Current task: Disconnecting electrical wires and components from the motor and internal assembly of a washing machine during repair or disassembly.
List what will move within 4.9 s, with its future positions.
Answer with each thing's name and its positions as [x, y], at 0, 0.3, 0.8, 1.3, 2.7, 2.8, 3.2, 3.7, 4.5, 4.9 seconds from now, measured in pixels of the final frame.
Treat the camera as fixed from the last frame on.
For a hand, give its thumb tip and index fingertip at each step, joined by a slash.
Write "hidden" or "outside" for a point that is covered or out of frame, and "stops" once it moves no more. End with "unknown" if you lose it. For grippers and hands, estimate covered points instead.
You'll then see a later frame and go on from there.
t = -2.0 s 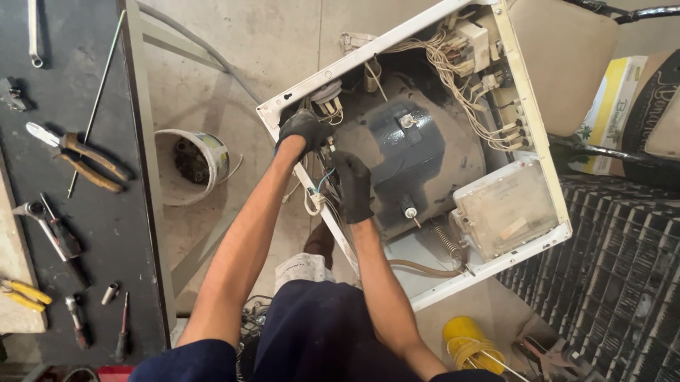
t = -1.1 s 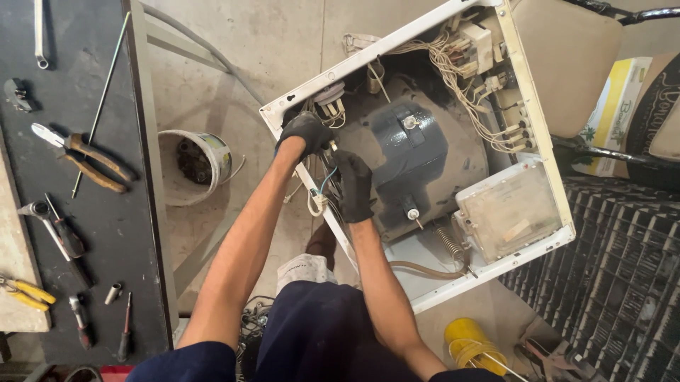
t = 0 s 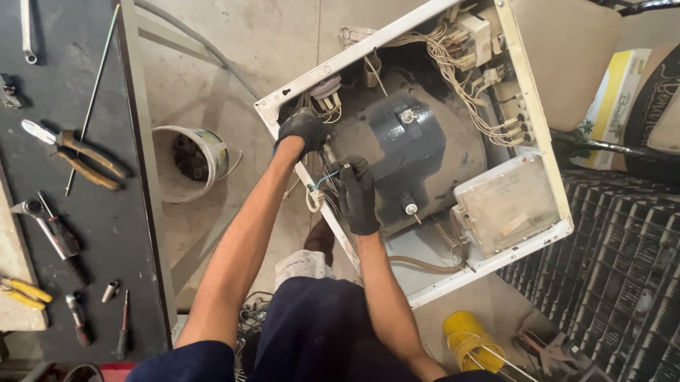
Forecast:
left hand: [329, 136]/[329, 144] [328, 142]/[328, 144] [329, 140]/[328, 145] [331, 132]/[328, 144] [333, 132]/[325, 140] [333, 132]/[324, 140] [327, 144]/[323, 138] [329, 131]/[324, 140] [333, 133]/[328, 141] [321, 156]/[320, 142]
right hand: [345, 164]/[343, 163] [341, 166]/[341, 166] [343, 160]/[338, 164] [335, 151]/[331, 156] [332, 150]/[328, 154] [332, 151]/[328, 153] [329, 149]/[326, 152] [333, 148]/[331, 155] [340, 154]/[337, 160] [332, 153]/[334, 160]

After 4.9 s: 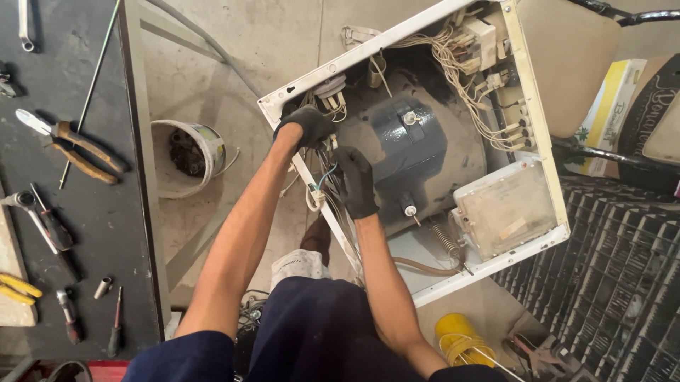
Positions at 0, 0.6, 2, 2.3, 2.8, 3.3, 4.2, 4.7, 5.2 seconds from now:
white power cord with blue lead: [318, 195] [318, 195] [320, 195] [321, 194] [314, 195] [298, 190] [301, 191] [312, 189] [307, 196]
left hand: [322, 153]/[321, 139] [326, 149]/[322, 142] [331, 139]/[328, 141] [332, 133]/[324, 135] [314, 127]/[301, 127] [299, 196]/[291, 187] [306, 188]/[296, 196] [318, 185]/[308, 194] [289, 202]/[295, 198]
right hand: [335, 150]/[337, 158] [333, 146]/[337, 154] [337, 148]/[332, 156] [332, 148]/[329, 156] [344, 165]/[336, 169] [328, 203]/[326, 196] [369, 205]/[362, 202] [353, 182]/[342, 174] [316, 182]/[313, 180]

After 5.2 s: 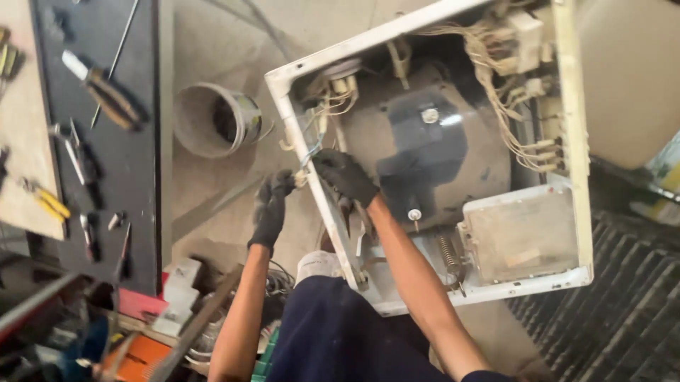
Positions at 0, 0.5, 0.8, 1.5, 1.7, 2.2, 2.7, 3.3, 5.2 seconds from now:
red and black screwdriver: [123, 255] [123, 255] [123, 255] [123, 255] [123, 255] [103, 262] [242, 217] [242, 255] hidden
white power cord with blue lead: [301, 176] [302, 178] [305, 179] [296, 192] [291, 184] [291, 184] [291, 184] [291, 184] [257, 139]
left hand: [280, 178]/[289, 176] [267, 206]/[276, 205] [314, 196]/[309, 175] [287, 199]/[294, 186] [259, 216]/[240, 208] [99, 272]/[111, 271] [236, 236]/[240, 227] [242, 265]/[242, 263] [227, 104]/[238, 112]
right hand: [310, 164]/[310, 162] [304, 165]/[307, 157] [294, 173]/[303, 169] [333, 169]/[337, 165] [325, 161]/[327, 156] [340, 171]/[341, 163] [323, 173]/[326, 164] [330, 325]/[337, 320] [289, 232]/[292, 227]

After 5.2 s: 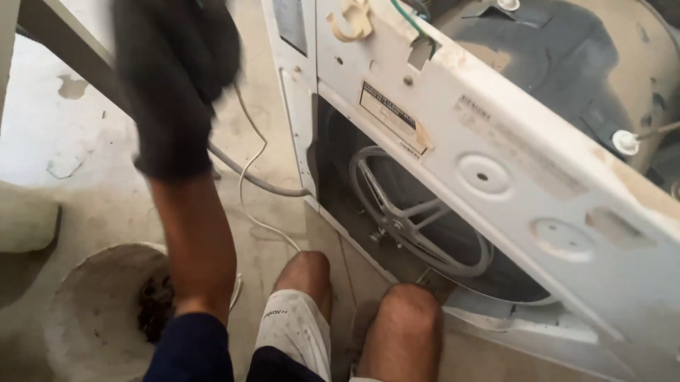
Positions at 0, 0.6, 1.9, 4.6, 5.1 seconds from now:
red and black screwdriver: hidden [300, 173] [310, 171] [339, 184] [322, 185]
white power cord with blue lead: [253, 122] outside stops
left hand: [161, 10]/[192, 54] [295, 209]/[290, 175] [267, 225]/[258, 195] unknown
right hand: [447, 337]/[441, 320] [320, 146]/[304, 126] [359, 125]/[348, 116] [362, 145]/[354, 126] [358, 141]/[349, 132]

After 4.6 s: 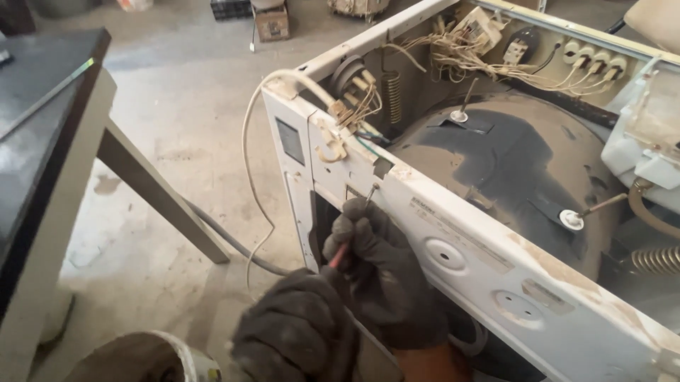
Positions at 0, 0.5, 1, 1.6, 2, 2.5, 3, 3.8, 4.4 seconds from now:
red and black screwdriver: [339, 255] [324, 255] [325, 256] [323, 265] [321, 267] [298, 240] [307, 246] [298, 238] [307, 266]
right hand: [356, 222]/[350, 208] [352, 219]/[345, 213] [354, 216]/[349, 209] [361, 214]/[349, 211] [360, 214]/[351, 219] [350, 212]/[348, 206] [352, 208]/[347, 211] [381, 119]/[386, 151] [405, 136]/[384, 153]

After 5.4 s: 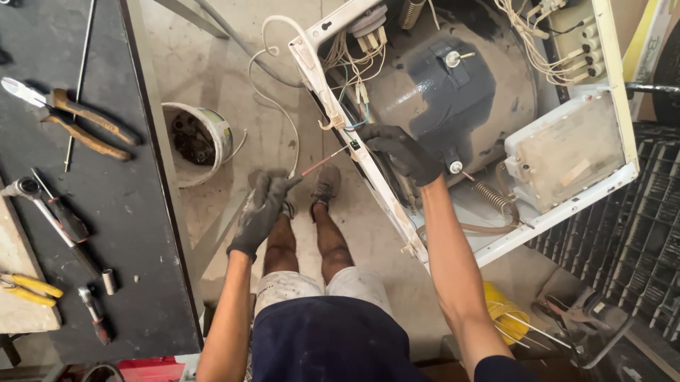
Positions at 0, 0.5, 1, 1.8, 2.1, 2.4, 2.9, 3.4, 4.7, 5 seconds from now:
red and black screwdriver: [302, 175] [302, 178] [304, 179] [348, 177] [345, 168] [362, 164] [223, 215] [107, 258] stops
left hand: [281, 173]/[284, 181] [309, 197]/[292, 189] [304, 195]/[294, 189] [335, 165]/[348, 164] [294, 124]/[311, 117] [359, 179]/[373, 165] [345, 197]/[356, 187] [166, 247]/[133, 236] [324, 165]/[317, 167] [360, 163]/[354, 145]
right hand: [382, 156]/[365, 151] [387, 160]/[360, 144] [382, 137]/[357, 129] [360, 131]/[352, 130] [366, 172]/[352, 131] [359, 125]/[349, 120] [367, 143]/[361, 127] [380, 138]/[367, 126] [342, 142]/[338, 144] [332, 137]/[331, 129]

